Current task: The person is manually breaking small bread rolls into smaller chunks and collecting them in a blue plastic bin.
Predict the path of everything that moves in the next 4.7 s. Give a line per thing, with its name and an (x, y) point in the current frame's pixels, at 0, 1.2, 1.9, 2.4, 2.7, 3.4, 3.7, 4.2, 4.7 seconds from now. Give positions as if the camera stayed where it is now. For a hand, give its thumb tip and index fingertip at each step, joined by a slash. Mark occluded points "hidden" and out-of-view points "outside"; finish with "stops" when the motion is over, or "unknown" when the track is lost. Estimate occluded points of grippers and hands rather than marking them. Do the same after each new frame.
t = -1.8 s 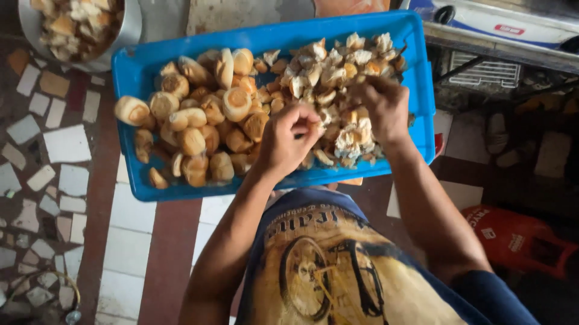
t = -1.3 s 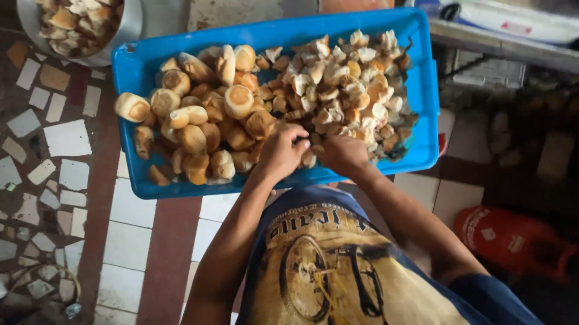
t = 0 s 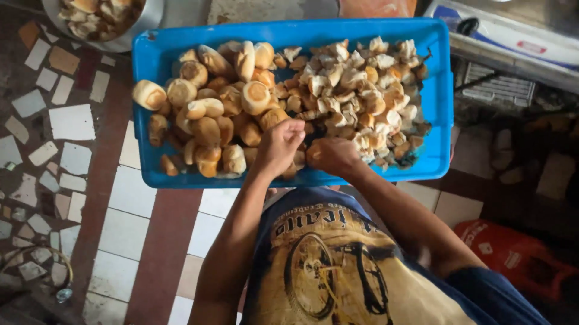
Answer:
small golden bread roll: (316, 154) (335, 136) (341, 134) hidden hidden hidden hidden hidden hidden
golden-brown bread roll: (274, 120) (274, 120) (274, 120) (279, 117) (298, 119) (334, 146) (338, 146) (348, 136) (348, 134)
left hand: (306, 134)/(305, 125) (332, 144)/(326, 138) (336, 154)/(330, 144) (287, 132)/(277, 115) (306, 129)/(285, 110) (343, 162)/(346, 128) (341, 157)/(340, 131) (344, 124)/(334, 146) (350, 143)/(352, 134)
right hand: (310, 161)/(316, 153) (322, 142)/(331, 155) (357, 137)/(356, 118) (342, 160)/(337, 134) (358, 143)/(355, 128) (324, 152)/(327, 146) (339, 140)/(351, 158) (353, 120)/(351, 129) (367, 113)/(366, 124)

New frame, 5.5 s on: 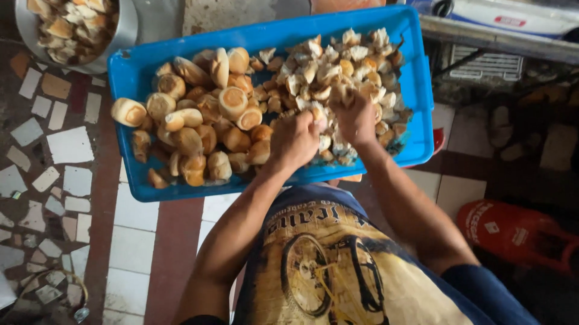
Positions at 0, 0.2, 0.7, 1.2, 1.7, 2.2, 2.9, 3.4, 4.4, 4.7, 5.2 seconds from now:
pale tan bread roll: (260, 152) (260, 149) (262, 141) (292, 151) (298, 145) (304, 154) (301, 145) (295, 135) hidden hidden hidden
light golden bread roll: hidden (281, 163) (281, 163) (281, 163) (281, 163) (281, 163) (281, 163) (281, 163) (281, 163) (278, 157) (268, 140)
left hand: (319, 126)/(313, 127) (307, 132)/(303, 125) (272, 148)/(262, 135) (303, 157)/(296, 139) (307, 154)/(300, 135) (310, 164)/(300, 143) (311, 158)/(302, 128) (299, 144)/(288, 129) (294, 146)/(287, 136) (274, 174)/(265, 156) (273, 147)/(263, 129)
right hand: (334, 107)/(344, 98) (324, 100)/(338, 72) (316, 132)/(315, 128) (300, 154)/(302, 152) (303, 155)/(309, 160) (311, 159)/(311, 153) (307, 161)/(311, 160) (321, 142)/(318, 142) (335, 112)/(347, 84) (308, 118)/(309, 86) (290, 144)/(286, 125)

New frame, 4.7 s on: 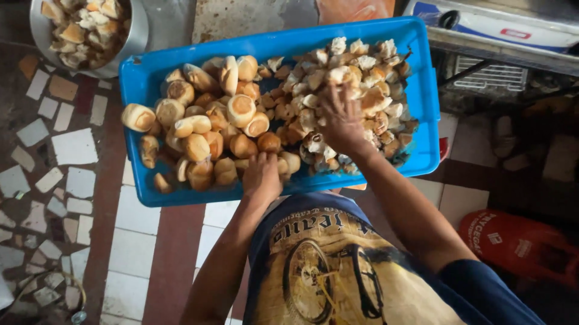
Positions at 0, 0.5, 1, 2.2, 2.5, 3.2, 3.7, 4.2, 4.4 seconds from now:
light golden bread roll: (288, 163) (284, 147) (299, 152) (310, 158) (305, 151) (309, 151) (326, 137) (386, 119) (387, 125)
left hand: (282, 180)/(273, 161) (284, 154)/(274, 136) (298, 155)/(294, 138) (310, 163)/(308, 141) (311, 163)/(299, 138) (317, 156)/(312, 141) (316, 120)/(312, 130) (376, 119)/(372, 115) (373, 123)/(369, 126)
right hand: (317, 125)/(319, 93) (301, 152)/(297, 133) (335, 137)/(322, 137) (332, 147)/(323, 144) (311, 160)/(311, 148) (310, 168)/(319, 157) (316, 165)/(328, 127) (372, 130)/(386, 123) (392, 128)/(396, 116)

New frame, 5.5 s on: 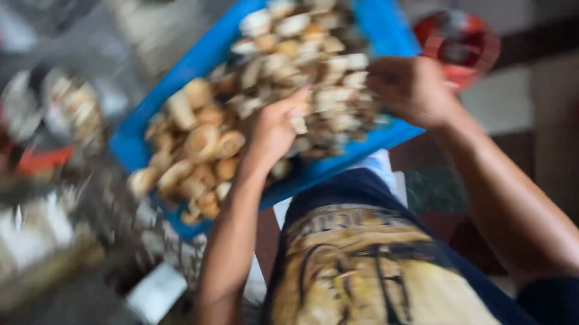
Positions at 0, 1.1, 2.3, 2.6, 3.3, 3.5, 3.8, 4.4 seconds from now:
small brown bread roll: hidden (232, 204) (252, 197) (262, 188) hidden hidden hidden hidden
orange-crusted bread roll: (244, 150) (244, 150) (244, 150) (244, 150) (244, 150) (244, 150) (246, 154) (233, 198)
left hand: (290, 116)/(307, 91) (242, 218)/(226, 189) (252, 196)/(247, 192) (260, 197)/(264, 195) outside unknown
right hand: (369, 82)/(372, 83) (233, 211)/(238, 198) (250, 212)/(247, 193) (265, 185)/(261, 181) (261, 156)/(250, 117) (265, 167)/(259, 140) (230, 184)/(226, 160) (219, 235)/(209, 208)

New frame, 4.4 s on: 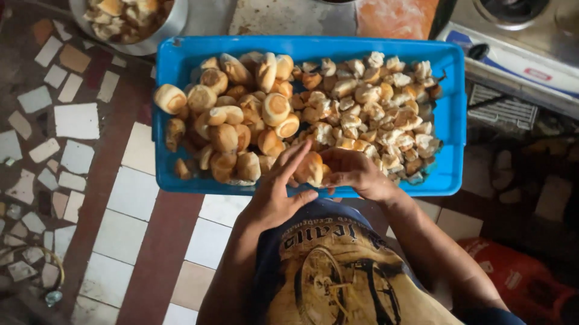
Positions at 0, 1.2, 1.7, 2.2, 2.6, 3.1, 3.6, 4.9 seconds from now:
orange-crusted bread roll: (308, 168) (324, 177) (326, 166) (332, 176) (339, 166) hidden hidden hidden
pale ring-topped bread roll: (276, 108) (276, 108) (276, 108) (276, 108) (276, 108) (276, 108) (312, 126) (335, 174)
left hand: (315, 189)/(310, 143) (322, 182)/(322, 162) (327, 174)/(321, 159) (324, 173)/(326, 172) (332, 173)/(330, 170) (314, 131)/(324, 112) (319, 125)/(309, 111) (336, 173)/(335, 166)
right hand: (325, 184)/(313, 159) (331, 171)/(325, 170) (331, 181)/(330, 176) (351, 160)/(343, 163) (334, 170)/(337, 170) (397, 128)/(407, 111) (378, 148)/(371, 138) (350, 178)/(342, 167)

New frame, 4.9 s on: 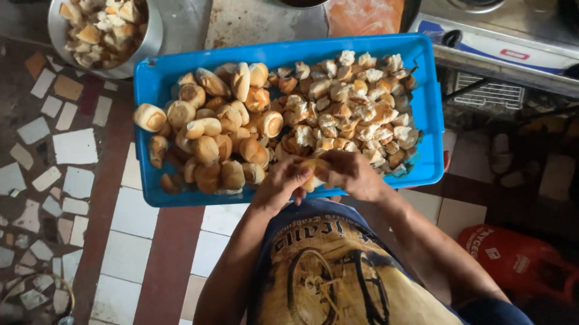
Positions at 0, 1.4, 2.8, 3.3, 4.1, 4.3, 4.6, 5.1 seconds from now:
pale ring-topped bread roll: (313, 172) (329, 165) hidden hidden hidden hidden hidden hidden
toasted bread roll: hidden hidden (311, 148) (310, 158) (317, 164) (320, 172) (325, 164) (325, 162)
left hand: (311, 170)/(312, 164) (319, 169)/(318, 164) (321, 161)/(307, 137) (309, 166)/(300, 141) (334, 182)/(322, 173) (324, 181)/(326, 166) (327, 169)/(321, 158) (317, 165)/(318, 164)
right hand: (323, 174)/(317, 164) (334, 170)/(331, 157) (317, 162)/(314, 135) (339, 150)/(328, 144) (323, 176)/(322, 160) (341, 157)/(332, 157) (313, 183)/(326, 172) (327, 172)/(327, 162)

